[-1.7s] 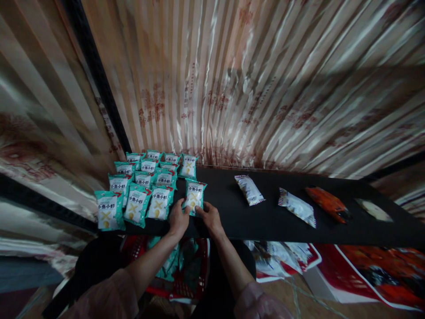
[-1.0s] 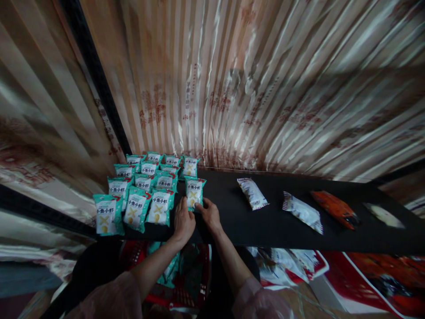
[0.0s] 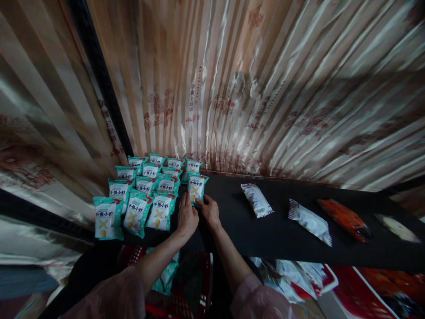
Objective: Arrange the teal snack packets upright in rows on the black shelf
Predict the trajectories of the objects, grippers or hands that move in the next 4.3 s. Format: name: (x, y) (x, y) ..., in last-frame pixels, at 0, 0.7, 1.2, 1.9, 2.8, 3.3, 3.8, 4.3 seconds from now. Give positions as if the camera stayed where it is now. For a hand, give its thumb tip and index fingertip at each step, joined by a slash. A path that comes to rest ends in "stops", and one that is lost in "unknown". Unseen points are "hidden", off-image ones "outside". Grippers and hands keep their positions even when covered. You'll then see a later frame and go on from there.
teal snack packet: (196, 188) (193, 181) stops
left hand: (191, 209)/(191, 193) (189, 201)/(187, 186) (189, 203)/(188, 187) (188, 204)/(189, 188) (189, 209)/(191, 194) (187, 229)/(194, 221) (165, 278)/(174, 269) (148, 269)/(150, 257)
right hand: (198, 199)/(199, 195) (195, 192)/(196, 188) (194, 191)/(197, 184) (202, 182)/(202, 178) (203, 189)/(202, 186) (195, 212)/(193, 206) (166, 271)/(156, 268) (169, 271)/(174, 258)

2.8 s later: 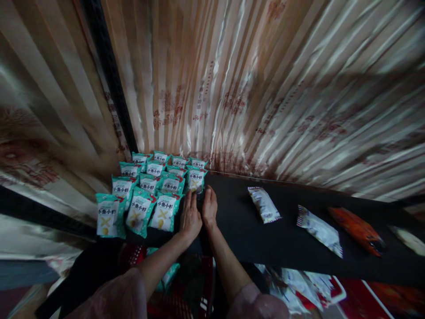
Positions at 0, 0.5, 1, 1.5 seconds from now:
left hand: (194, 211)/(196, 195) (192, 232)/(199, 224) (167, 281)/(176, 272) (149, 269)/(152, 256)
right hand: (210, 191)/(208, 187) (201, 214)/(198, 208) (169, 275)/(159, 271) (170, 273)/(176, 259)

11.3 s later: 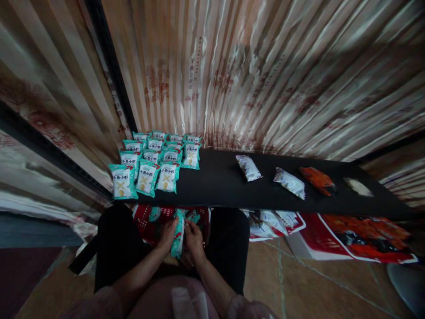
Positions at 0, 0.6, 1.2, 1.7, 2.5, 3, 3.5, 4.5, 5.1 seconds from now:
teal snack packet: (179, 233) (176, 237) (178, 236) (180, 235) (187, 227) (188, 223) (189, 220) (191, 220) (194, 214)
left hand: (178, 218)/(181, 224) (182, 219)/(182, 223) (180, 218)/(182, 222) (182, 216)/(186, 221) (188, 217)/(188, 215) (189, 220)/(188, 218) stops

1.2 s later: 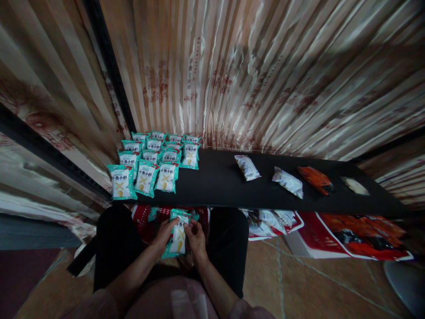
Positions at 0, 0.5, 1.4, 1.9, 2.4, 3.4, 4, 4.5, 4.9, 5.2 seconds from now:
teal snack packet: (177, 236) (180, 235) (186, 227) (187, 223) (188, 220) (190, 220) (194, 214) (192, 209) (194, 205) (195, 200)
left hand: (180, 218)/(181, 222) (182, 216)/(185, 221) (187, 217)/(188, 215) (189, 220)/(187, 218) (190, 216)/(188, 217) (190, 216)/(190, 219) (190, 219)/(190, 217) (190, 217)/(189, 214) (191, 213)/(190, 210) (192, 207)/(190, 205)

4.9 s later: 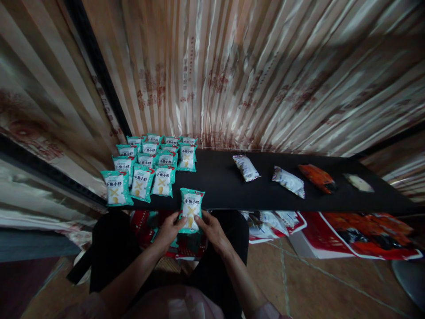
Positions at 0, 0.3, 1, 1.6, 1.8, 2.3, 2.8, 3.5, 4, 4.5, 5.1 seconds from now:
teal snack packet: (191, 210) (191, 205) (193, 195) (194, 186) (195, 183) (194, 177) (191, 171) (188, 166) stops
left hand: (187, 218)/(187, 214) (188, 212)/(187, 210) (191, 202)/(189, 200) (188, 196)/(186, 191) (188, 199)/(187, 190) (190, 198)/(187, 184) (190, 193)/(187, 179) (190, 189)/(187, 176) (189, 188)/(187, 173) stops
right hand: (197, 217)/(191, 212) (197, 211)/(192, 207) (198, 199)/(195, 198) (197, 190)/(196, 189) (198, 188)/(197, 186) (196, 182)/(195, 179) (194, 177)/(193, 173) (191, 172)/(191, 168) (190, 171)/(191, 165) unknown

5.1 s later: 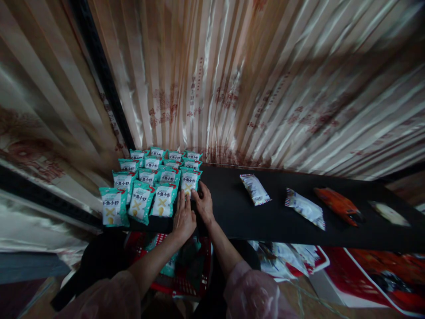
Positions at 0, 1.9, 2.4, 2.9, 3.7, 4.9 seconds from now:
teal snack packet: hidden (173, 248) (173, 248) (173, 248) (175, 254) (171, 271)
left hand: (191, 212)/(190, 193) (174, 270)/(179, 272) (170, 279)/(176, 279) (177, 279)/(180, 267) (171, 258)/(174, 263) (167, 261)/(170, 261)
right hand: (194, 191)/(199, 182) (184, 259)/(179, 256) (195, 275)/(191, 277) (187, 269)/(180, 270) (182, 271)/(181, 248) unknown

